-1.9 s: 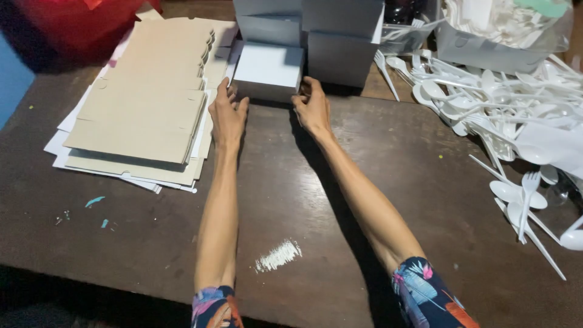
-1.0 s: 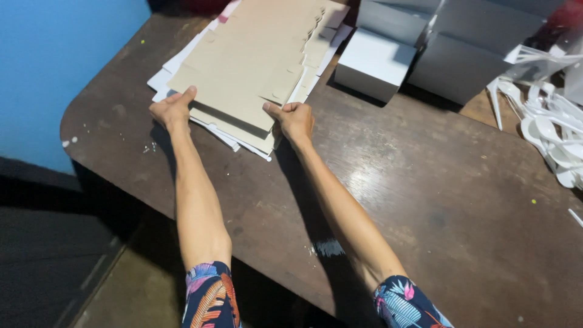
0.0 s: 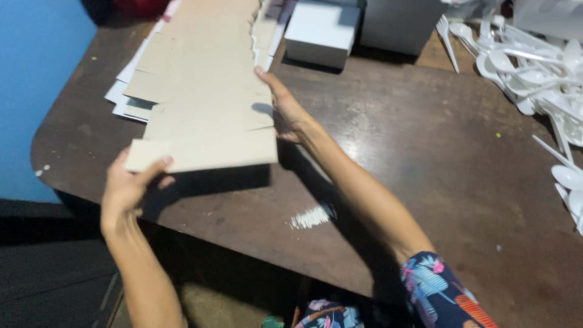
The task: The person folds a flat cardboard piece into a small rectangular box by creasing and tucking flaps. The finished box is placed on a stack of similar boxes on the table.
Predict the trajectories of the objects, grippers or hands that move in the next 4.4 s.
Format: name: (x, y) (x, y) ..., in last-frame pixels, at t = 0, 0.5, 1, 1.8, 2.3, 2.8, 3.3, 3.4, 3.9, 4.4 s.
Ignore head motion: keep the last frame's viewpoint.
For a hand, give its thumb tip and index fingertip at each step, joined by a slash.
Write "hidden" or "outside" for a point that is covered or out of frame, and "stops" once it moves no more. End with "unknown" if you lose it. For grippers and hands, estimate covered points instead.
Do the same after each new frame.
die-cut cardboard box blank, tan and white: (208, 87) (300, 175) (388, 202) (443, 162) (439, 158) (432, 148) (437, 150) (433, 149) (435, 149) (440, 147)
left hand: (166, 160)/(152, 146) (253, 211)/(221, 175) (382, 232)/(360, 174) (430, 230)/(442, 171) (424, 234)/(415, 217) (425, 199)/(435, 165) (429, 205)/(437, 166) (420, 205)/(433, 175) (388, 239)/(398, 200) (398, 240)/(411, 201)
right hand: (259, 71)/(232, 89) (347, 176)/(346, 173) (445, 225)/(444, 206) (438, 260)/(443, 203) (446, 241)/(443, 222) (447, 197)/(451, 169) (414, 240)/(424, 193) (415, 241)/(424, 195) (410, 235)/(420, 193) (456, 250)/(460, 215)

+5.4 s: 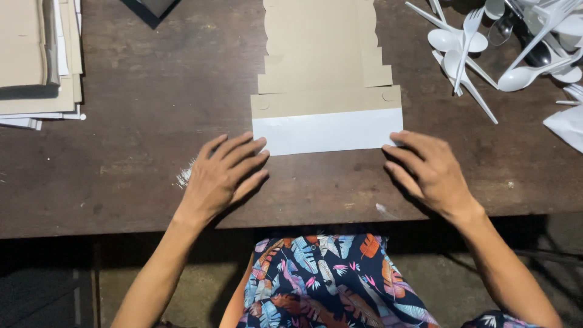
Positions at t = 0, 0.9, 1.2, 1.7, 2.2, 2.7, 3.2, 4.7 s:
die-cut cardboard box blank, tan and white: (324, 80) (331, 124) (331, 109) (329, 101) (324, 99) (321, 94) stops
left hand: (266, 175)/(267, 157) (269, 189)/(260, 146) (276, 133)/(237, 79) (277, 90)/(275, 69) (312, 136)/(281, 66) (312, 129)/(278, 62) (325, 138)/(319, 80) (265, 179)/(273, 148)
right hand: (389, 166)/(387, 149) (403, 192)/(413, 149) (425, 136)/(453, 84) (394, 75)/(404, 52) (349, 107)/(341, 89) (323, 179)/(312, 139) (370, 178)/(359, 145) (391, 180)/(382, 144)

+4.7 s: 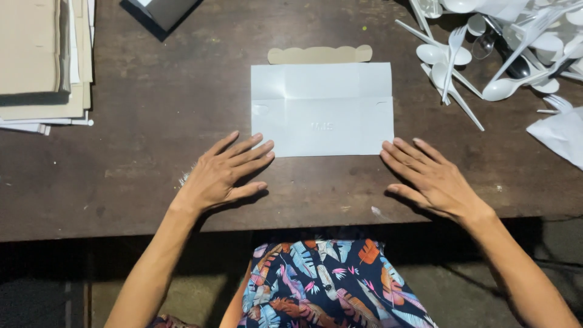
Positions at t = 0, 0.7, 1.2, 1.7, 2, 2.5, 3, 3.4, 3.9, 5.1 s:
die-cut cardboard box blank, tan and white: (322, 107) (325, 108) (335, 99) (328, 139) (324, 138) (323, 122) (321, 152) (326, 158) (326, 154) (331, 151)
left hand: (267, 187)/(275, 157) (303, 155)/(306, 59) (296, 89)/(305, 66) (290, 209)/(302, 204) (282, 214)/(298, 206) (285, 198)/(308, 178) (307, 263)/(289, 220) (325, 162)/(317, 118) (322, 149)/(313, 107) (335, 159)/(316, 97)
right hand: (388, 188)/(380, 154) (371, 160)/(387, 102) (396, 131)/(441, 63) (353, 72)/(365, 23) (314, 53)/(321, 6) (347, 11)/(349, 1) (354, 200)/(338, 184) (336, 196)/(330, 165) (317, 149)/(323, 110) (363, 142)/(367, 104)

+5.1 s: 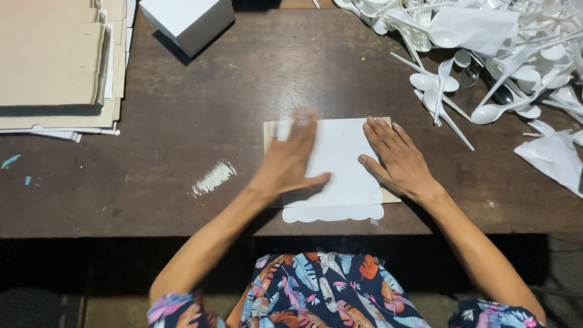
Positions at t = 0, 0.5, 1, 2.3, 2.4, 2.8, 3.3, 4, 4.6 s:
left hand: (334, 174)/(317, 118) (298, 173)/(283, 121) (323, 228)/(319, 154) (309, 128)/(336, 113) (315, 120)/(340, 104) (316, 167)/(336, 140) (324, 148)/(330, 116) (312, 159)/(298, 108) (319, 158)/(297, 108)
right hand: (360, 159)/(363, 125) (360, 159)/(365, 126) (364, 158)/(364, 129) (383, 142)/(372, 118) (382, 130)/(372, 111) (381, 119)/(379, 103) (335, 139)/(339, 112) (296, 142)/(304, 109) (352, 144)/(361, 112)

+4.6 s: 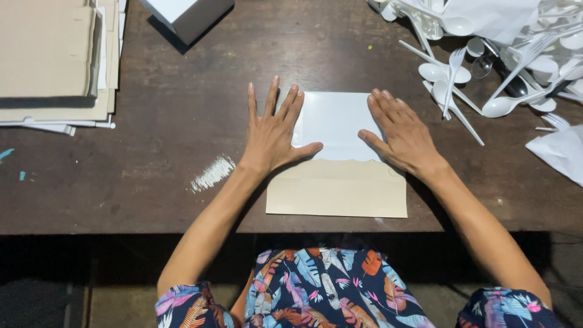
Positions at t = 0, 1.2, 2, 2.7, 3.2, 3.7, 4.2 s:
left hand: (325, 147)/(302, 95) (306, 156)/(302, 114) (311, 81)/(301, 56) (327, 113)/(302, 73) (325, 115)/(303, 72) (359, 117)/(359, 79) (306, 109)/(294, 73)
right hand: (360, 133)/(369, 99) (353, 161)/(353, 118) (354, 88)/(361, 73) (344, 90)/(346, 74) (335, 106)/(338, 77) (367, 104)/(373, 77) (365, 108)/(373, 79)

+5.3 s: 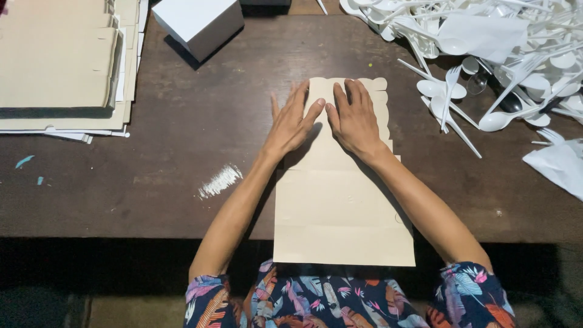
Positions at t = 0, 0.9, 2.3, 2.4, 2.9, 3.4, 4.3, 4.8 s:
left hand: (327, 101)/(309, 82) (293, 95)/(300, 76) (314, 117)/(305, 78) (315, 133)/(305, 85) (316, 77)/(287, 49) (314, 137)/(284, 83) (303, 156)/(310, 139) (301, 139)/(296, 127)
right hand: (327, 106)/(336, 85) (329, 107)/(337, 88) (319, 102)/(316, 80) (318, 102)/(316, 80) (319, 103)/(317, 78) (316, 102)/(315, 79) (316, 100)/(315, 82) (315, 149)/(308, 128)

